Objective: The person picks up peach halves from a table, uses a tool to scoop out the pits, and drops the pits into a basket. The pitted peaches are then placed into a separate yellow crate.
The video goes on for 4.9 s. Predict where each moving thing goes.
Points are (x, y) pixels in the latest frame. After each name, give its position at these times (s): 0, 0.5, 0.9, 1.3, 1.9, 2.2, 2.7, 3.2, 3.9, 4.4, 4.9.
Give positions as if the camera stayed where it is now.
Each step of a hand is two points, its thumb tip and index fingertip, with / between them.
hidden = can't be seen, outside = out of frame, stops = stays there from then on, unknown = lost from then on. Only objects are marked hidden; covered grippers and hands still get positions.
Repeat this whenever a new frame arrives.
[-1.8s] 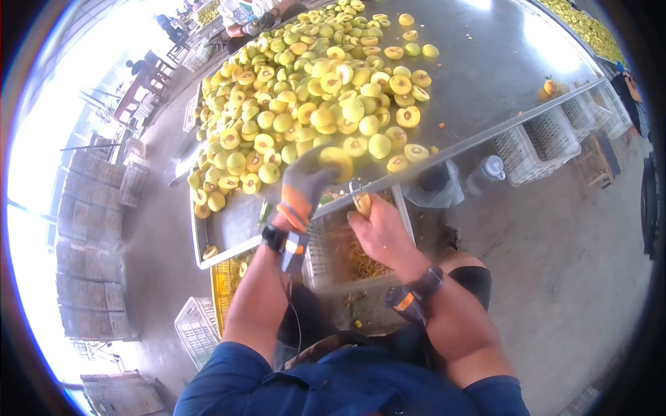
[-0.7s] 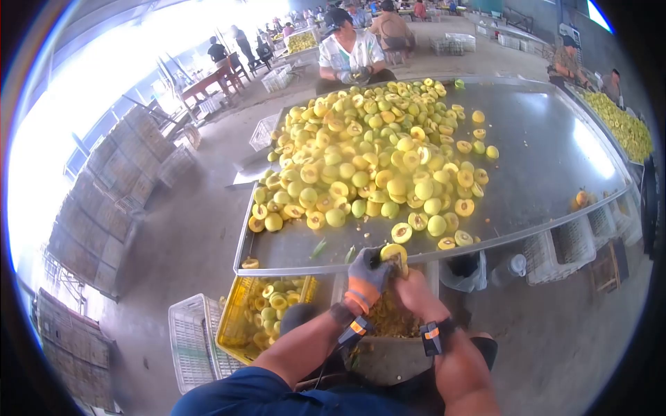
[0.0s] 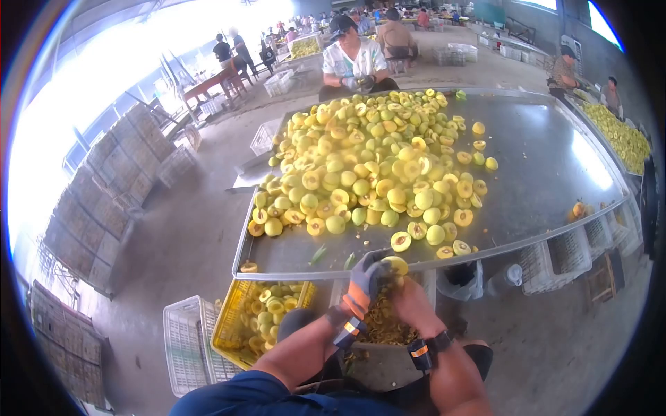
wooden-handled pitting tool: (399, 281) (384, 301) (389, 306) (382, 309) (394, 293) (416, 278) (406, 271) (389, 281) (378, 293) (376, 302) (381, 306)
yellow peach half: (394, 266) (391, 287) (359, 275) hidden hidden hidden hidden hidden hidden hidden hidden
yellow peach half: (401, 240) (401, 240) (401, 240) (401, 240) (405, 238) (398, 252) (386, 266) (379, 268) (378, 280) (379, 284) hidden
left hand: (389, 263)/(387, 253) (394, 277)/(397, 267) (358, 269)/(359, 256) (275, 274)/(277, 273) (410, 243)/(401, 227) (399, 255)/(398, 243) (382, 275)/(383, 260) (379, 277)/(380, 259) (375, 276)/(375, 265) (380, 291)/(382, 268) (277, 286)/(271, 281)
right hand: (392, 289)/(392, 286) (373, 316)/(376, 320) (378, 323)/(382, 330) (377, 323)/(381, 325) (387, 306)/(394, 304) (404, 284)/(414, 283) (394, 275)/(392, 275) (383, 293)/(389, 287) (369, 301)/(370, 300) (367, 316)/(376, 322) (372, 317)/(377, 325)

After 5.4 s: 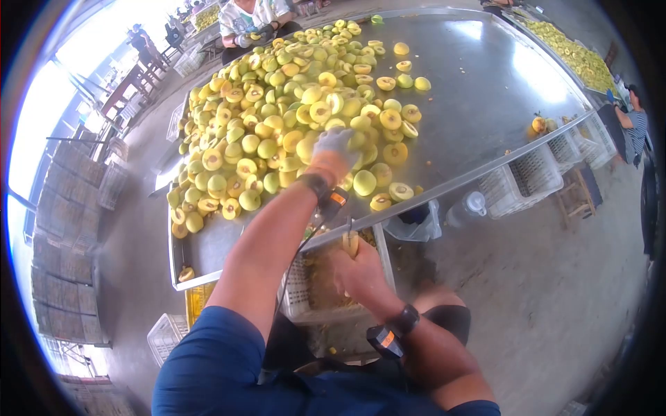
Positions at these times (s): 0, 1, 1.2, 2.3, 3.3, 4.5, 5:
wooden-handled pitting tool: (350, 238) (315, 261) (310, 273) (298, 288) (308, 287) (341, 257) (317, 277)
yellow peach half: (356, 140) (299, 256) (298, 262) (297, 270) hidden hidden hidden
yellow peach half: hidden (336, 203) (336, 203) (336, 203) (336, 203) (331, 240) (309, 260)
left hand: (357, 150)/(352, 132) (308, 261)/(308, 234) (305, 257)/(306, 238) (290, 249)/(307, 257) (263, 236)/(258, 224) (331, 247)/(325, 233) (301, 250)/(300, 235)
right hand: (333, 253)/(332, 255) (315, 278)/(323, 269) (312, 287)/(318, 276) (292, 304)/(303, 311) (306, 303)/(311, 298) (332, 274)/(331, 269) (308, 291)/(307, 294)

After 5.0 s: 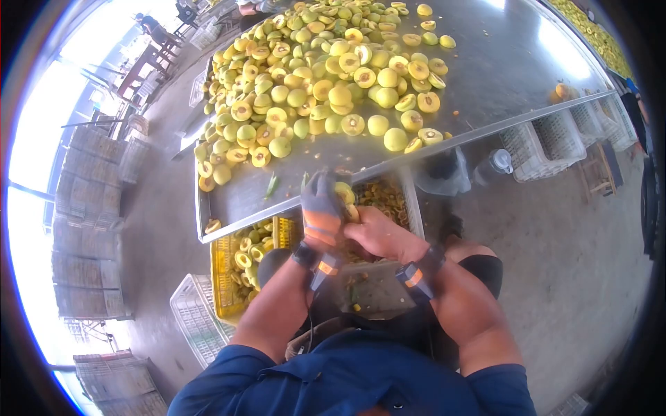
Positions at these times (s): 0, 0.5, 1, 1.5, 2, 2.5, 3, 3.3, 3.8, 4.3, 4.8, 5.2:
wooden-handled pitting tool: (351, 211) (340, 230) (339, 225) (362, 194) (369, 177) (355, 193) (342, 207) (337, 218) (341, 229) (365, 191) (357, 190) (351, 188)
yellow peach half: (343, 193) (314, 198) hidden hidden hidden hidden hidden hidden hidden hidden hidden hidden
yellow peach half: (353, 125) (353, 125) (353, 125) (356, 120) (351, 159) (343, 181) (336, 189) (333, 190) hidden hidden hidden hidden
left hand: (335, 184)/(334, 169) (314, 196)/(310, 181) (246, 187)/(244, 183) (362, 121)/(349, 119) (349, 166)/(344, 154) (339, 184)/(338, 174) (340, 185)/(339, 170) (336, 186)/(338, 173) (236, 227)/(230, 222) (368, 121)/(378, 102) (321, 164)/(336, 157) (322, 173)/(334, 158)
right hand: (342, 225)/(340, 230) (337, 250)/(346, 256) (334, 242)/(334, 243) (354, 206)/(358, 206) (366, 191)/(374, 185) (348, 208)/(349, 207) (334, 225)/(338, 232) (330, 236)/(339, 244) (333, 246)/(343, 255) (355, 206)/(355, 208) (349, 207)/(351, 205) (341, 204)/(344, 206)

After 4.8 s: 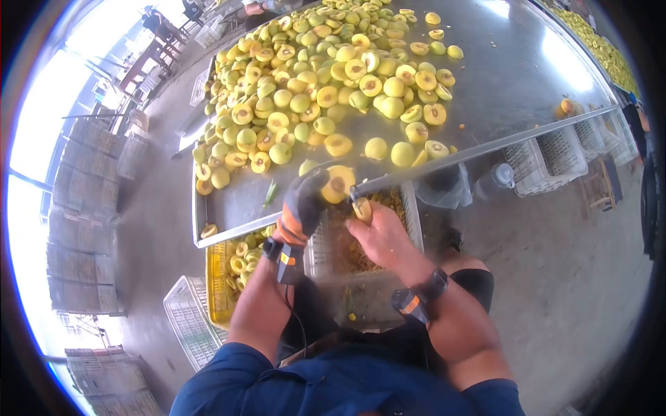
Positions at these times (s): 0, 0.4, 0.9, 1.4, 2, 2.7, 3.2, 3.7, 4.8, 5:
wooden-handled pitting tool: (360, 205) (354, 203) (355, 205) (357, 208) (352, 215) (341, 249) (342, 239) (356, 216) (351, 235) (341, 243)
yellow peach half: (337, 183) (338, 189) (340, 188) (345, 189) (345, 199) (325, 214) hidden hidden hidden hidden
yellow peach half: (338, 145) (338, 145) (338, 145) (338, 145) (338, 145) (338, 145) (338, 145) (341, 152) (354, 215) (343, 221)
left hand: (324, 176)/(339, 169) (325, 186)/(337, 171) (336, 199)/(335, 172) (342, 202)/(338, 177) (346, 202)/(346, 177) (321, 203)/(323, 195) (261, 190)/(255, 181) (339, 157)/(336, 138) (355, 218)/(357, 195) (346, 219)/(345, 201)
right hand: (350, 223)/(352, 220) (343, 219)/(346, 220) (344, 224)/(338, 229) (345, 222)/(340, 219) (346, 222)/(347, 223) (336, 268)/(345, 276) (338, 259)/(340, 257) (352, 230)/(353, 226) (343, 253)/(351, 259) (336, 264)/(340, 267)

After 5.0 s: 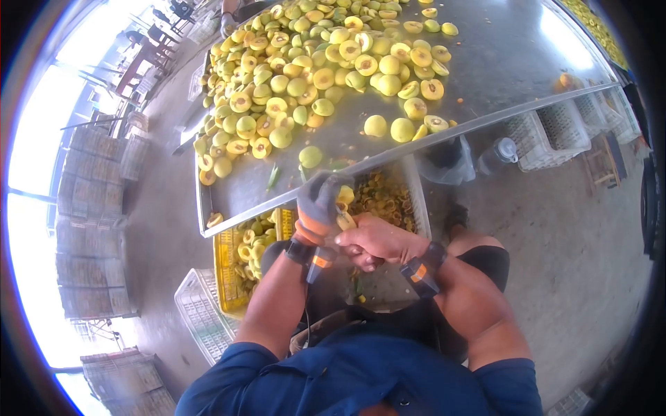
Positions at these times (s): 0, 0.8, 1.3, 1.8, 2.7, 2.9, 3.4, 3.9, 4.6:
wooden-handled pitting tool: (344, 218) (348, 220) (385, 176) (373, 184) (365, 186) (364, 185) (357, 200) (357, 205) (341, 236)
yellow peach half: (376, 126) (376, 126) (370, 123) (358, 169) (352, 175) (351, 174) (345, 185) (355, 187) (343, 213)
left hand: (348, 195)/(346, 177) (249, 203)/(238, 189) (372, 131)/(371, 115) (346, 164)/(359, 152) (343, 173)/(351, 163) (350, 178)/(352, 161) (335, 178)/(335, 165) (362, 188)/(361, 171) (347, 214)/(348, 198)
right hand: (340, 240)/(345, 243) (342, 233)/(344, 241) (373, 189)/(370, 190) (364, 203)/(363, 208) (362, 203)/(363, 200) (363, 200)/(363, 197) (349, 215)/(347, 215) (347, 225)/(356, 231) (337, 257)/(348, 260)

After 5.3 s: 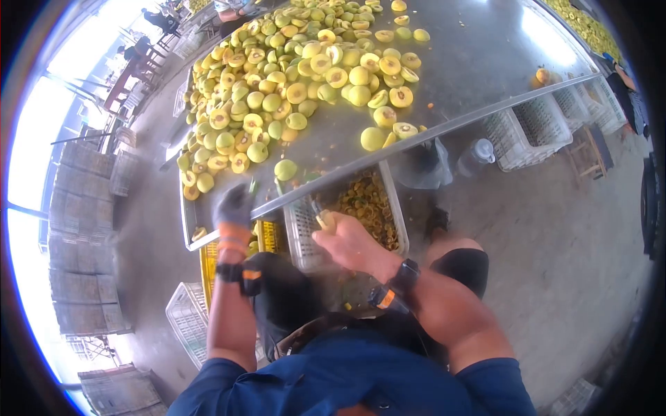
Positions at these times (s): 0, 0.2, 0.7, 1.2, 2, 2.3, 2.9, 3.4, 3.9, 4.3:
wooden-handled pitting tool: (323, 217) (363, 188) (356, 185) (329, 198) (326, 199) (324, 199) (324, 203) (318, 211) (314, 220) (314, 240)
yellow peach half: (373, 138) (373, 138) (316, 156) (316, 184) (313, 186) (308, 184) (313, 189) (316, 196) (315, 203) (276, 208)
left hand: (251, 196)/(245, 186) (352, 143)/(350, 119) (315, 170)/(316, 150) (316, 189)/(313, 170) (312, 189)/(308, 174) (312, 186)/(308, 171) (309, 188)/(311, 173) (306, 182)/(311, 174) (318, 193)/(317, 185) (259, 187)/(268, 184)
right hand: (318, 233)/(323, 237) (346, 199)/(350, 201) (342, 197)/(344, 204) (319, 218)/(322, 221) (322, 213)/(322, 205) (318, 212)/(321, 205) (317, 219)/(317, 227) (311, 226)/(314, 235) (307, 239)/(316, 246) (315, 256)/(326, 262)

